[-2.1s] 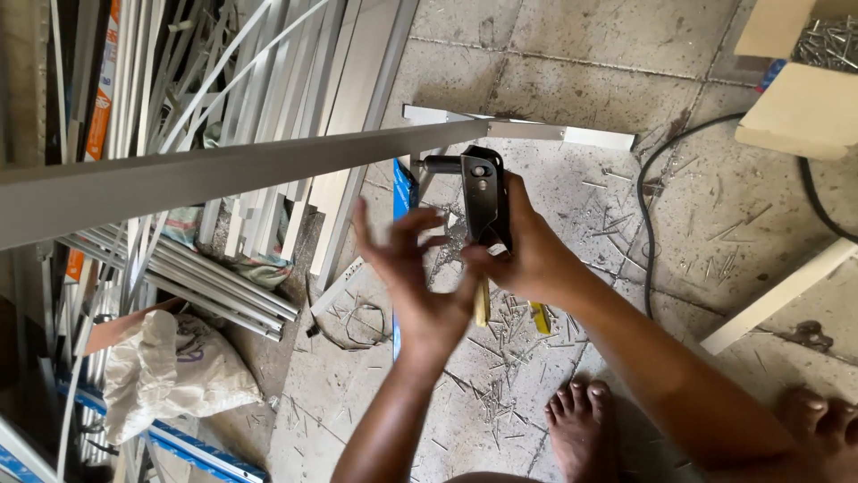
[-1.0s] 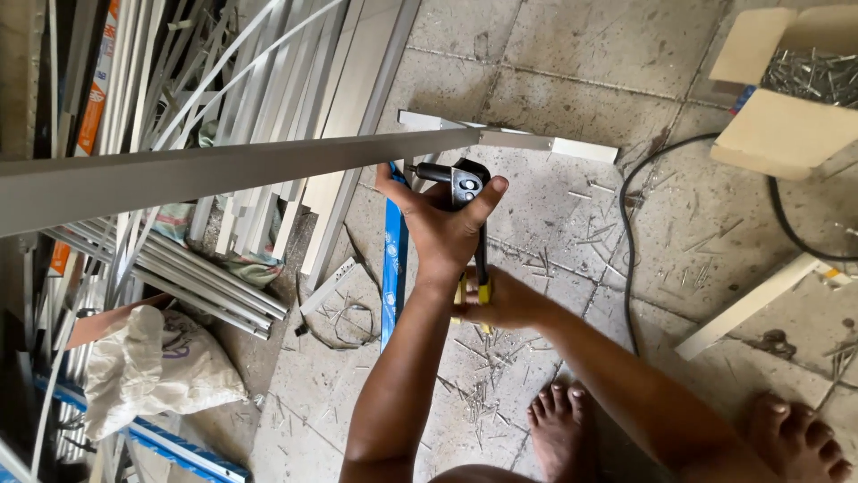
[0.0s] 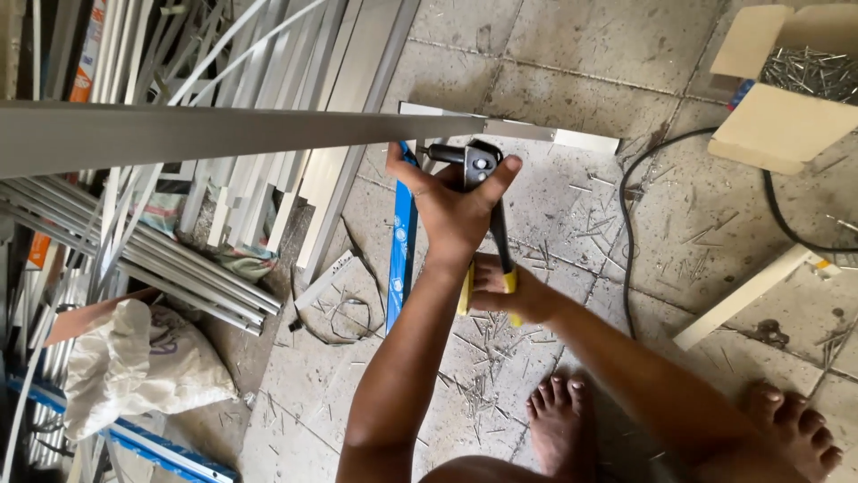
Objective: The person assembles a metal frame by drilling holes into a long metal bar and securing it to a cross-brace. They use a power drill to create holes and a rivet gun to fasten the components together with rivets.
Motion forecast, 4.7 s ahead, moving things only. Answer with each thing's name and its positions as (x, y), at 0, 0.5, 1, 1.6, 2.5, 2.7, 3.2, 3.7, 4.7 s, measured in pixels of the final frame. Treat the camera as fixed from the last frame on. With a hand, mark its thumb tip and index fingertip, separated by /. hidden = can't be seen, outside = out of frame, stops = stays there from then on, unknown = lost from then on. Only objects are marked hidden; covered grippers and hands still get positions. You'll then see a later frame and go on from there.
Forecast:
rivet gun with yellow handles: (491, 208) (498, 202) (484, 194) (610, 281) stops
aluminium frame with blue cross-brace: (342, 130) (332, 134) (339, 133) (337, 140) (295, 126) (300, 139) (300, 146) (290, 156) (343, 190)
left hand: (514, 163)/(401, 143) (509, 168)/(400, 145) (515, 167)/(402, 143) (417, 317)/(353, 279) (391, 312)/(388, 302) (394, 313)/(393, 302) (381, 327)/(382, 320) (382, 332)/(383, 328) (418, 195)/(417, 155)
right hand: (471, 306)/(455, 274) (514, 311)/(486, 276) (443, 282)/(453, 266) (621, 321)/(648, 320) (270, 189)/(312, 183) (272, 197)/(292, 187) (254, 180)/(283, 172) (261, 201)/(293, 184) (580, 392)/(558, 378)

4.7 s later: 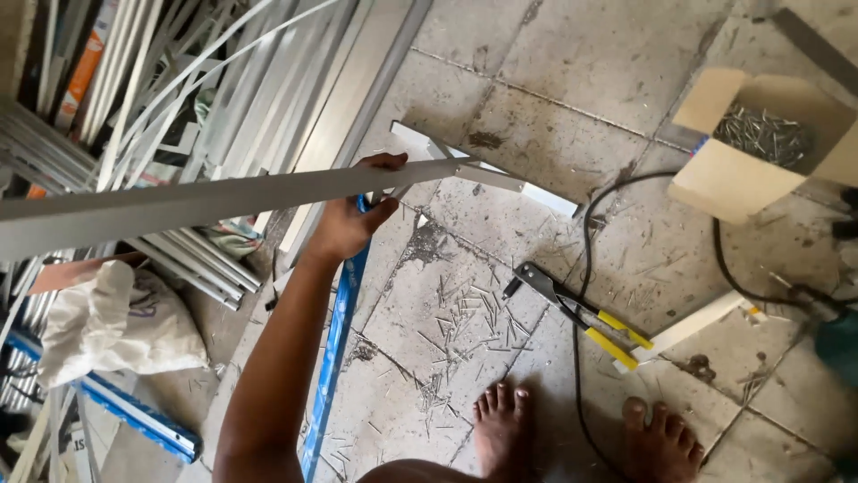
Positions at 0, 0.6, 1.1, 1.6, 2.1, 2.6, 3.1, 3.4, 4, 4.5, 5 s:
green power drill: (839, 342) (829, 311) (819, 317) (696, 306) (551, 294) (569, 248) (573, 243) (568, 244) (549, 244) (561, 252) (553, 269)
aluminium frame with blue cross-brace: (328, 185) (341, 143) (346, 152) (361, 154) (372, 159) (383, 158) (398, 153) (394, 150) stops
left hand: (396, 199)/(400, 162) (418, 170)/(423, 137) (408, 190)/(424, 147) (424, 180)/(429, 146) (426, 156)/(430, 151) (433, 158)/(429, 156) stops
right hand: (535, 399)/(518, 383) (664, 442)/(641, 427) (849, 410)/(813, 390) unknown

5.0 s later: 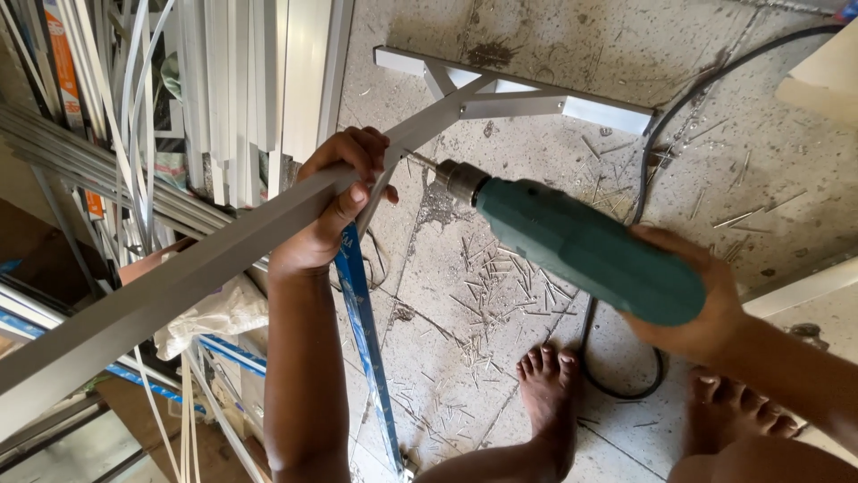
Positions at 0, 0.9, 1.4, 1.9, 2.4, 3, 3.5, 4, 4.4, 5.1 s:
green power drill: (583, 248) (577, 227) (567, 221) (591, 222) (600, 322) (608, 306) (585, 325) (578, 298) (593, 313) (592, 318)
aluminium frame with blue cross-brace: (308, 196) (305, 186) (298, 181) (297, 171) (321, 109) (327, 114) (323, 115) (317, 122) (320, 121) (320, 130)
left hand: (366, 188)/(372, 179) (356, 178)/(365, 171) (348, 176)/(360, 170) (349, 165)/(361, 155) (394, 104)/(398, 95) (405, 118)/(389, 103) (399, 108)/(380, 97) (390, 116)/(378, 106) (390, 117)/(377, 106) (385, 118)/(374, 112)
right hand: (632, 309)/(638, 235) (612, 286)/(633, 214) (607, 278)/(623, 203) (640, 291)/(655, 209) (660, 380)/(667, 308) (662, 370)/(675, 287) (646, 378)/(644, 303) (637, 370)/(650, 274) (658, 373)/(659, 290) (658, 378)/(644, 276)

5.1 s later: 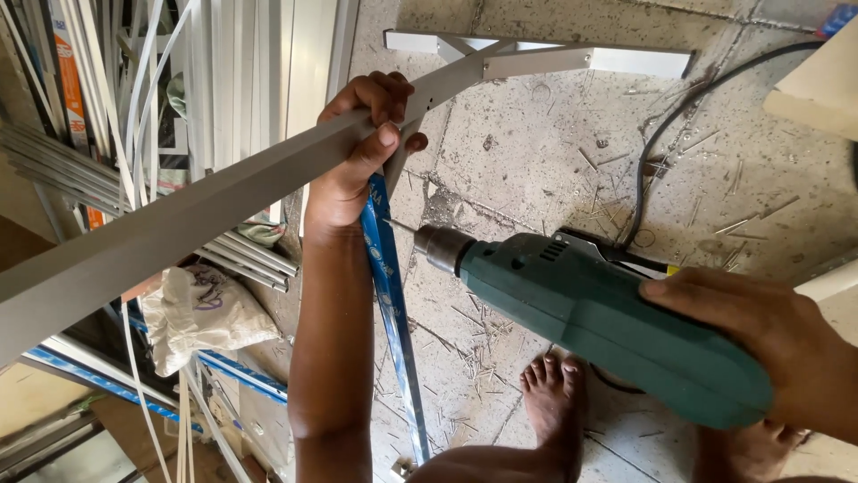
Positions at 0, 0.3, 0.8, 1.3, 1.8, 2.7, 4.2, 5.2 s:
rivet gun with yellow handles: (617, 258) (617, 258) (617, 258) (617, 258) (617, 258) (617, 258) (579, 367) (583, 392)
green power drill: (603, 325) (581, 332) (537, 306) (519, 298) (752, 266) outside stops
aluminium frame with blue cross-brace: (328, 144) (327, 136) (301, 128) (296, 127) (314, 112) (347, 89) stops
left hand: (397, 131)/(385, 125) (395, 132)/(384, 125) (387, 140)/(376, 133) (383, 140)/(374, 134) (392, 160)/(375, 105) (558, 392)/(567, 368) (597, 379)/(574, 339) (606, 409)/(577, 383)
right hand: (671, 385)/(653, 282) (656, 394)/(640, 298) (630, 359)/(619, 301) (612, 353)/(602, 303) (806, 358)/(840, 267) outside (788, 77)/(777, 78) (573, 375)/(564, 373)

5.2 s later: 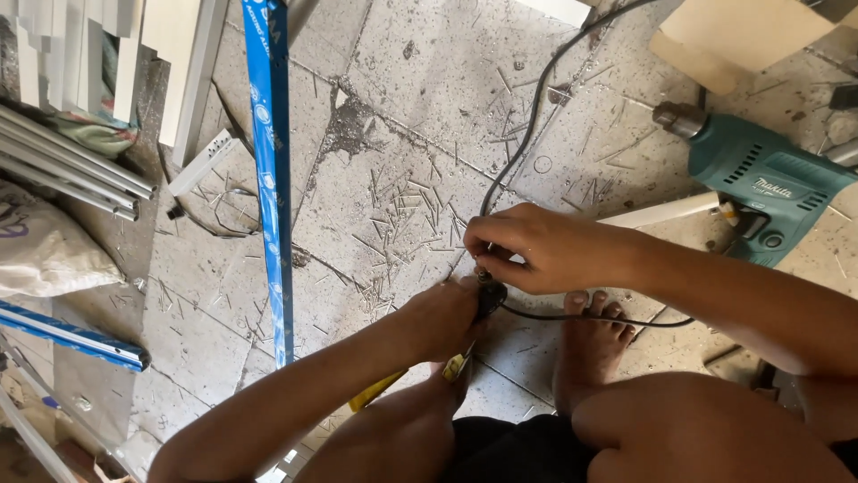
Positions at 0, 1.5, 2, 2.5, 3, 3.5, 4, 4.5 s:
rivet gun with yellow handles: (483, 298) (403, 134) (356, 56) (348, 44) (348, 33) outside (386, 47) (397, 46)
aluminium frame with blue cross-brace: (268, 107) (268, 107) (268, 107) outside outside outside outside outside
metal rivet: (483, 260) (308, 158) (298, 83) (300, 86) (300, 89) (285, 72) hidden hidden
left hand: (498, 319)/(473, 301) (418, 176)/(425, 144) (378, 129)/(251, 79) (363, 109)/(254, 31) (367, 109)/(254, 32) (396, 120)/(241, 34) (385, 109)/(243, 44) (379, 103)/(243, 30)
right hand: (484, 262)/(475, 261) (424, 272)/(406, 242) (398, 226)/(416, 213) (400, 215)/(386, 173) (401, 212)/(386, 171) (382, 196)/(361, 121) (438, 228)/(409, 161) (417, 218)/(400, 177)

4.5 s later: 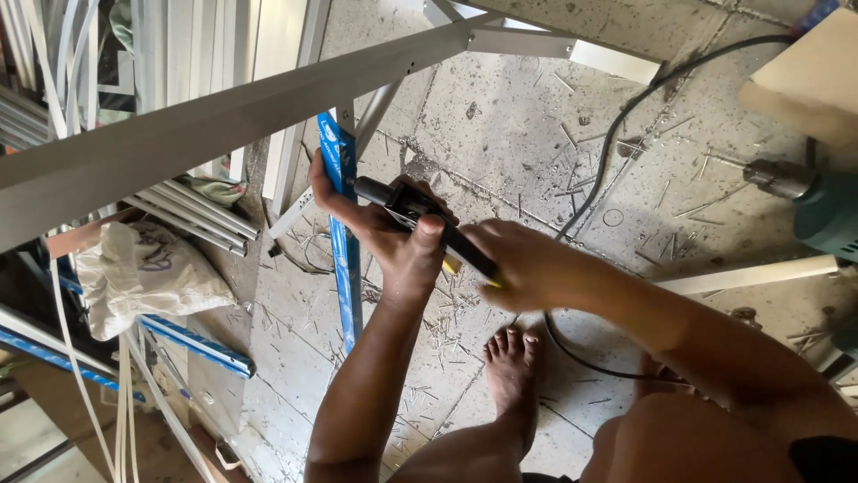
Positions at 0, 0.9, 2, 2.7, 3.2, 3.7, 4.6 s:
rivet gun with yellow handles: (436, 225) (440, 228) (447, 234) (486, 269) (552, 351) (552, 350) (578, 349)
aluminium frame with blue cross-brace: (308, 91) (313, 91) (323, 77) (324, 64) stops
left hand: (430, 219)/(320, 161) (424, 218)/(320, 164) (426, 203)/(316, 159) (486, 258)/(486, 224) (547, 394)/(538, 346) (538, 388)/(539, 350) (555, 378)/(567, 337)
right hand: (474, 283)/(459, 245) (448, 289)/(440, 265) (475, 312)/(451, 250) (533, 332)/(536, 311) unknown

